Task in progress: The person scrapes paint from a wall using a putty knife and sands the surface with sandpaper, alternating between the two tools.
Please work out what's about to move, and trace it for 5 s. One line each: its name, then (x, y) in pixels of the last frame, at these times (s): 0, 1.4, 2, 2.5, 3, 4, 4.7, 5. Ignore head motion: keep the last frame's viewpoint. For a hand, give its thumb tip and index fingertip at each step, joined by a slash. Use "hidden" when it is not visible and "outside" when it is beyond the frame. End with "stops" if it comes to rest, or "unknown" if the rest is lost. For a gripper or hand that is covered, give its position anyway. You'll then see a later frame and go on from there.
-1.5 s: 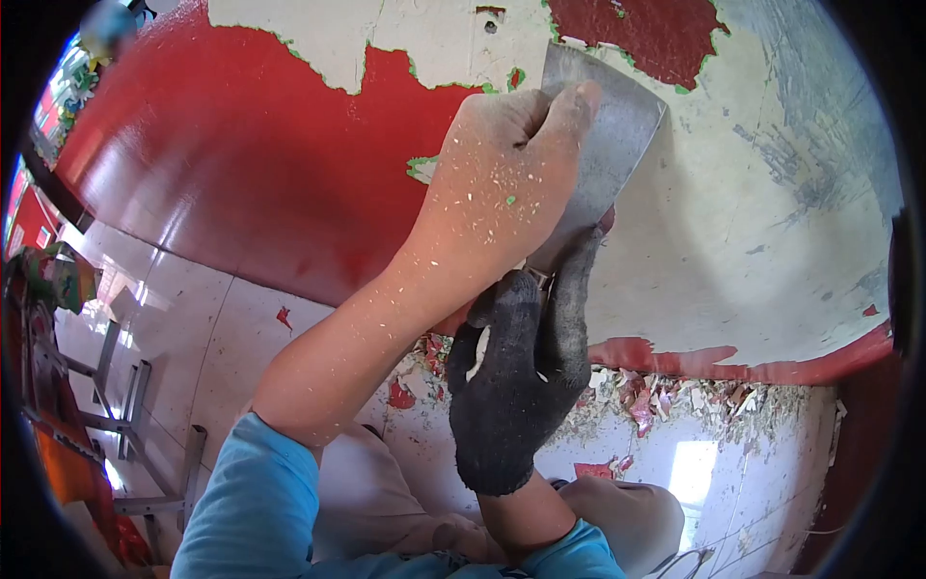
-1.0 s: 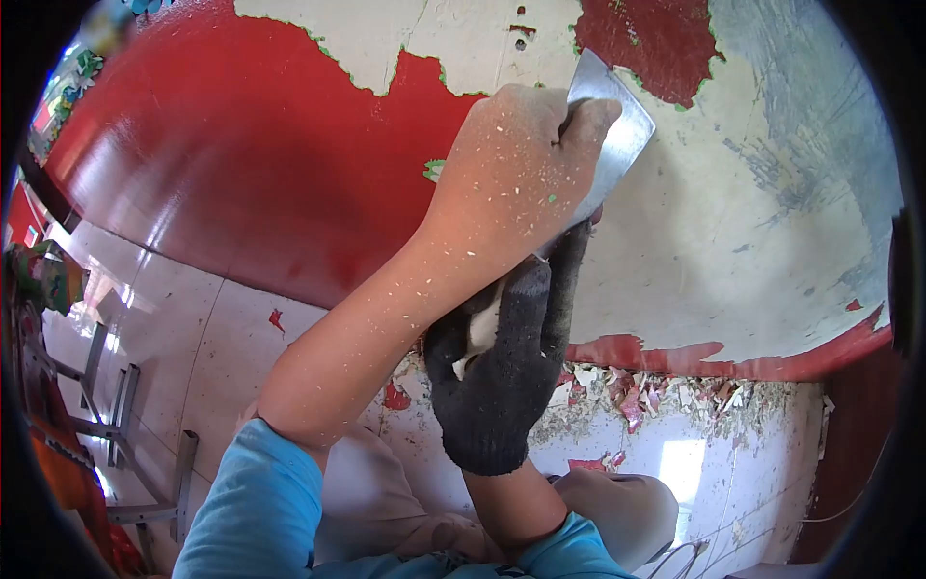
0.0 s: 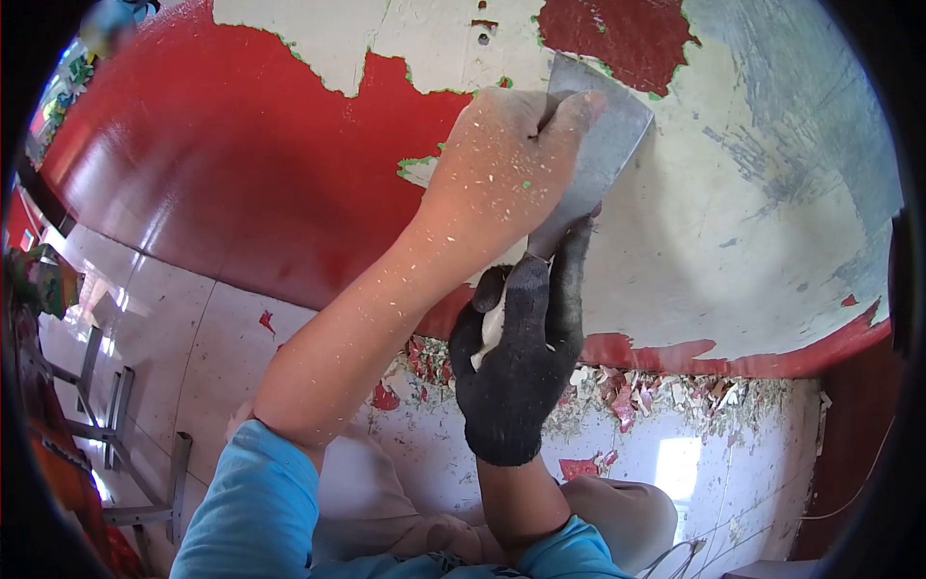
metal putty knife with cream handle: (570, 200) (615, 207) (668, 225) (677, 236) (668, 194) (667, 237) (660, 233) (664, 224)
reddish sandpaper piece: hidden (645, 222) (635, 241) (635, 227) (635, 211) hidden hidden hidden
left hand: (600, 103)/(543, 159) (611, 124)/(615, 180) (664, 150)/(652, 202) (680, 161)/(672, 190) (671, 113)/(667, 152) (671, 136)/(650, 191) (677, 137)/(646, 186) (680, 131)/(638, 177)
right hand: (507, 282)/(525, 243) (583, 286)/(618, 238) (648, 293)/(672, 247) (654, 299)/(688, 252) (637, 277)/(674, 227) (622, 315)/(660, 271) (600, 311)/(627, 268) (609, 297)/(654, 253)

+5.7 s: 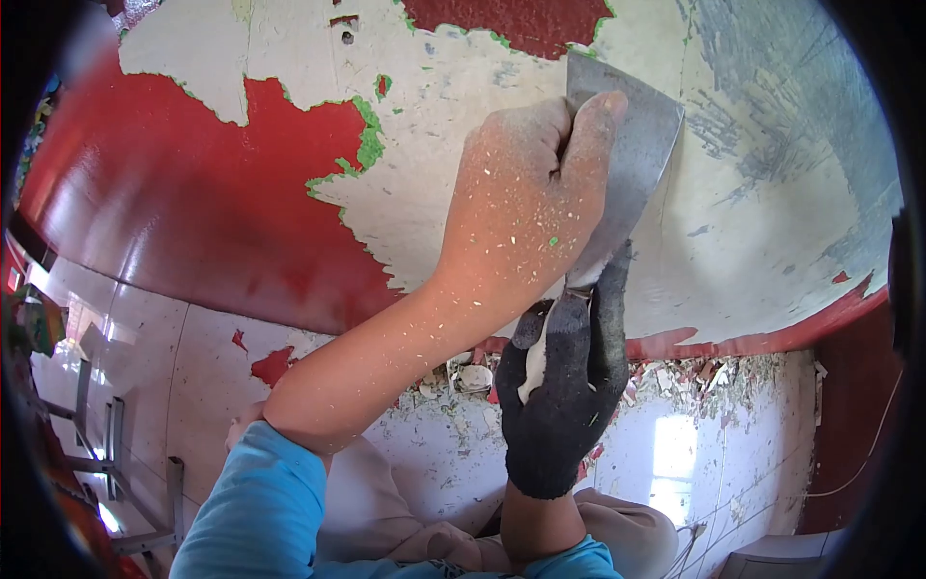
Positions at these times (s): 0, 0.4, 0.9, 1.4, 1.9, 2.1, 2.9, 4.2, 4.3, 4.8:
metal putty knife with cream handle: (611, 224) (618, 223) (605, 194) (597, 236) (570, 167) (544, 203) (632, 226) (585, 222) (588, 221) (579, 165)
reddish sandpaper piece: hidden hidden hidden hidden (522, 188) (533, 197) (564, 224) (614, 230) (615, 233) (618, 159)
left hand: (611, 110)/(569, 178) (622, 105)/(575, 173) (612, 62)/(572, 144) (587, 110)/(564, 189) (537, 18)/(508, 112) (524, 62)/(493, 162) (536, 85)/(574, 151) (565, 102)/(593, 180) (565, 98)/(590, 180) (555, 29)/(583, 131)
right hand: (550, 322)/(583, 266) (559, 303)/(594, 247) (571, 290)/(615, 235) (546, 320)/(587, 264) (528, 276)/(560, 225) (512, 296)/(558, 233) (617, 319)/(658, 255) (507, 334)/(568, 272) (505, 337)/(566, 275) (506, 301)/(564, 248)

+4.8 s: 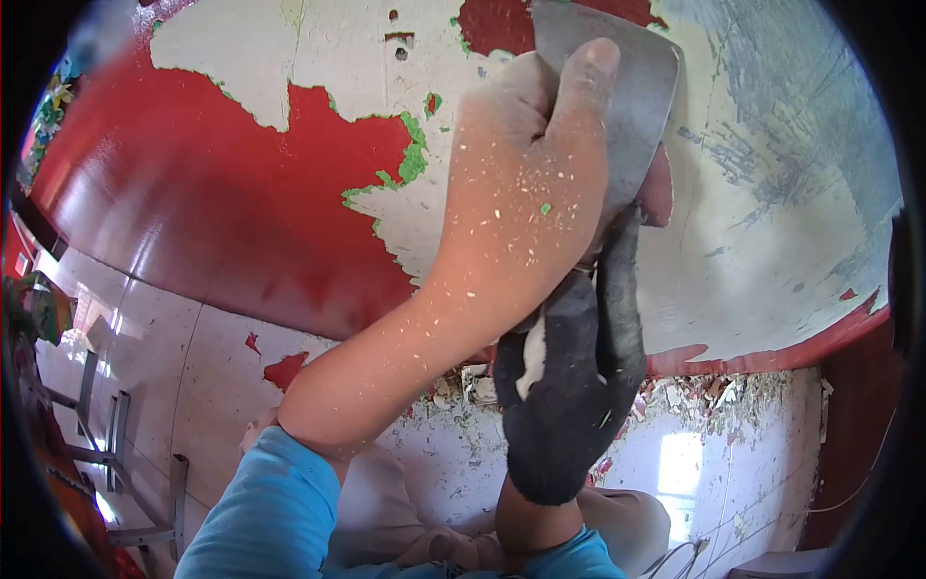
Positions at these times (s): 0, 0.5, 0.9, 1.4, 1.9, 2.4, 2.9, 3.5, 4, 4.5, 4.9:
metal putty knife with cream handle: (615, 191) (596, 243) (589, 197) (588, 232) (594, 226) (621, 226) (627, 228) (638, 202) (634, 233) (652, 224) (655, 218)
reddish sandpaper piece: (654, 190) (622, 255) (634, 196) (612, 249) (622, 245) (641, 248) (647, 252) (664, 227) (658, 253) (669, 237) (681, 229)
left hand: (606, 66)/(623, 161) (590, 144)/(596, 207) (575, 70)/(606, 154) (582, 122)/(588, 194) (590, 118)/(593, 181) (618, 121)/(616, 189) (629, 133)/(617, 193) (643, 105)/(639, 174) (637, 131)/(622, 184) (647, 119)/(635, 182) (662, 113)/(640, 178)
right hand: (541, 316)/(593, 267) (532, 312)/(578, 261) (519, 310)/(562, 252) (514, 339)/(565, 288) (517, 323)/(576, 268) (533, 330)/(570, 282) (556, 325)/(600, 273) (561, 327)/(605, 271) (560, 331)/(590, 287) (550, 335)/(579, 290) (567, 333)/(593, 288)

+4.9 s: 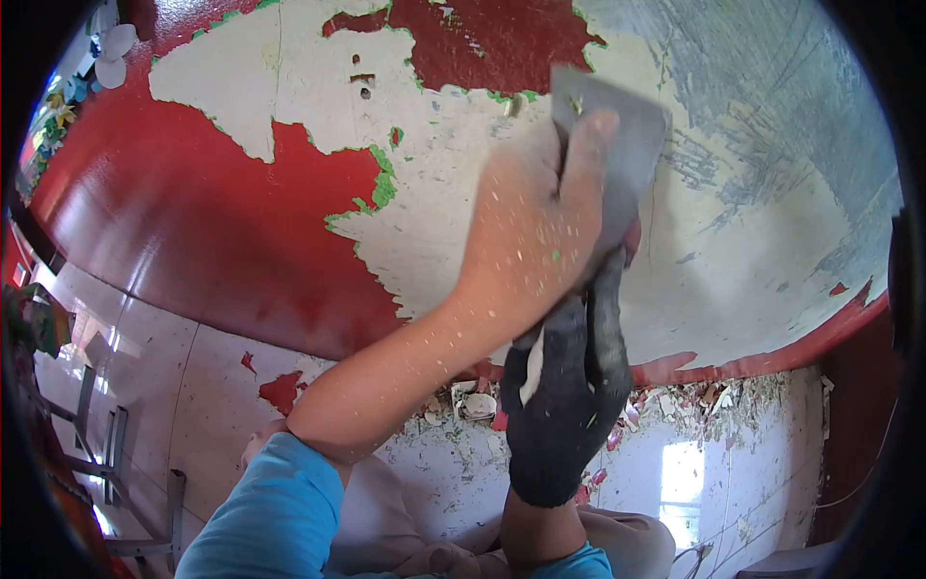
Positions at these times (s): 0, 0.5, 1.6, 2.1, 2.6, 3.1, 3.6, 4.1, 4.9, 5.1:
metal putty knife with cream handle: (609, 229) (575, 267) (569, 212) (538, 210) (584, 207) (510, 176) (571, 140) (566, 118) (497, 109) (489, 110)
reddish sandpaper piece: (632, 237) (596, 280) (395, 241) (396, 292) (401, 294) (439, 252) (492, 231) (493, 212) (444, 211) (442, 202)
left hand: (605, 127)/(591, 192) (569, 168)/(576, 227) (424, 88)/(411, 158) (504, 174)/(494, 205) (501, 186)/(482, 216) (476, 95)/(492, 143) (484, 39)/(520, 106) (452, 11)/(530, 78) (460, 47)/(465, 113) (457, 40)/(463, 100)
right hand: (533, 343)/(558, 300) (529, 346)/(552, 298) (566, 310)/(595, 248) (550, 305)/(575, 242) (577, 298)/(599, 240) (467, 312)/(525, 228) (546, 303)/(586, 216) (567, 264)/(609, 171) (451, 280)/(525, 161) (440, 265)/(470, 157)

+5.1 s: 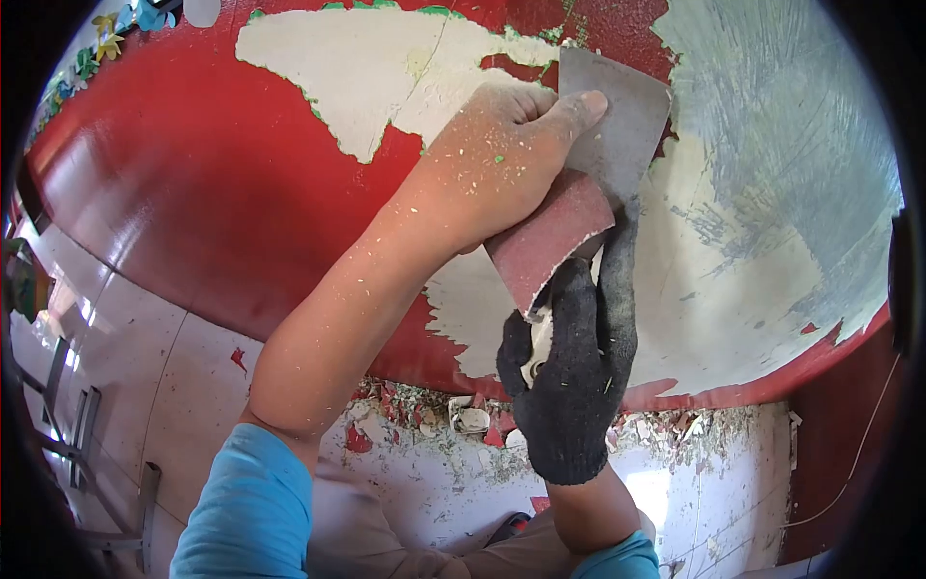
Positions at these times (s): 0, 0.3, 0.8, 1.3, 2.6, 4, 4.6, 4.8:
metal putty knife with cream handle: (615, 177) (644, 122) (587, 216) (592, 216) (609, 167) (600, 166) (594, 179) (595, 165)
reddish sandpaper piece: (548, 233) (572, 188) (516, 284) (522, 278) (541, 233) (530, 217) (514, 227) (514, 217)
left hand: (594, 112)/(572, 154) (615, 55)/(580, 94) (586, 163)/(570, 192) (592, 147)/(567, 185) (593, 100)/(573, 133) (568, 77)/(556, 114) (583, 84)/(559, 130) (578, 85)/(557, 128)
right hand: (556, 284)/(622, 215) (563, 275)/(596, 179) (555, 310)/(602, 252) (551, 325)/(615, 259) (555, 294)/(579, 237) (509, 309)/(586, 234) (526, 308)/(556, 245) (522, 305)/(561, 236)

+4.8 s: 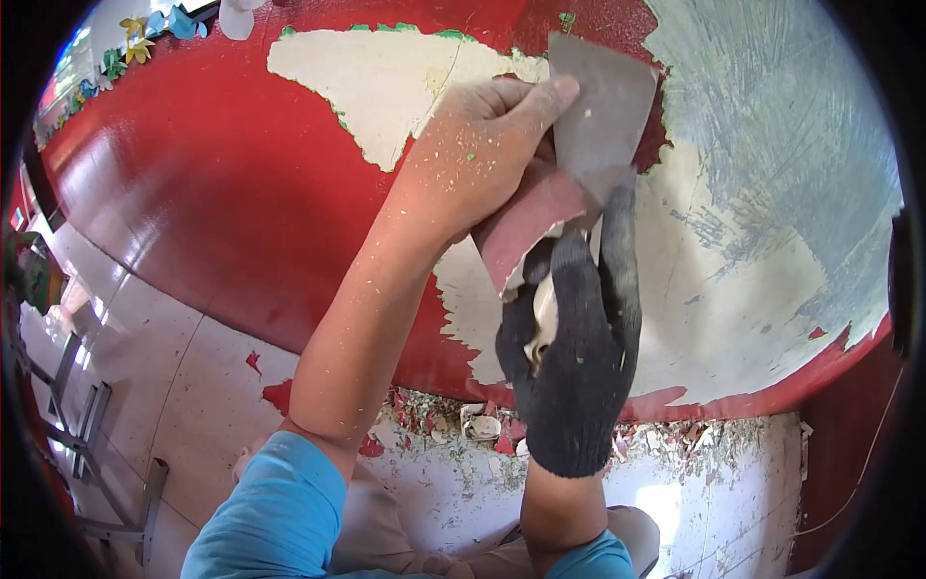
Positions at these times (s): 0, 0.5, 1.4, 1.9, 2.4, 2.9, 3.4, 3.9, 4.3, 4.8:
metal putty knife with cream handle: (595, 171) (598, 182) (623, 174) (609, 247) (617, 240) (582, 237) (556, 230) (556, 237) (555, 247) (555, 239)
reddish sandpaper piece: (524, 220) (535, 228) (552, 219) (517, 204) (511, 277) (501, 284) (496, 272) (484, 277) stops
left hand: (577, 100)/(561, 139) (583, 112)/(556, 147) (594, 101)/(567, 140) (558, 98)/(552, 125) (599, 175)/(567, 208) (572, 178)/(554, 218) (564, 160)/(537, 189) (564, 167)/(536, 200) stops
right hand: (531, 300)/(565, 234) (529, 304)/(580, 236) (583, 260)/(626, 205) (610, 332)/(630, 260) (607, 315)/(635, 259) (554, 318)/(585, 261) (499, 342)/(522, 292) (506, 315)/(527, 269) (516, 326)/(542, 275) (508, 335)/(535, 272)

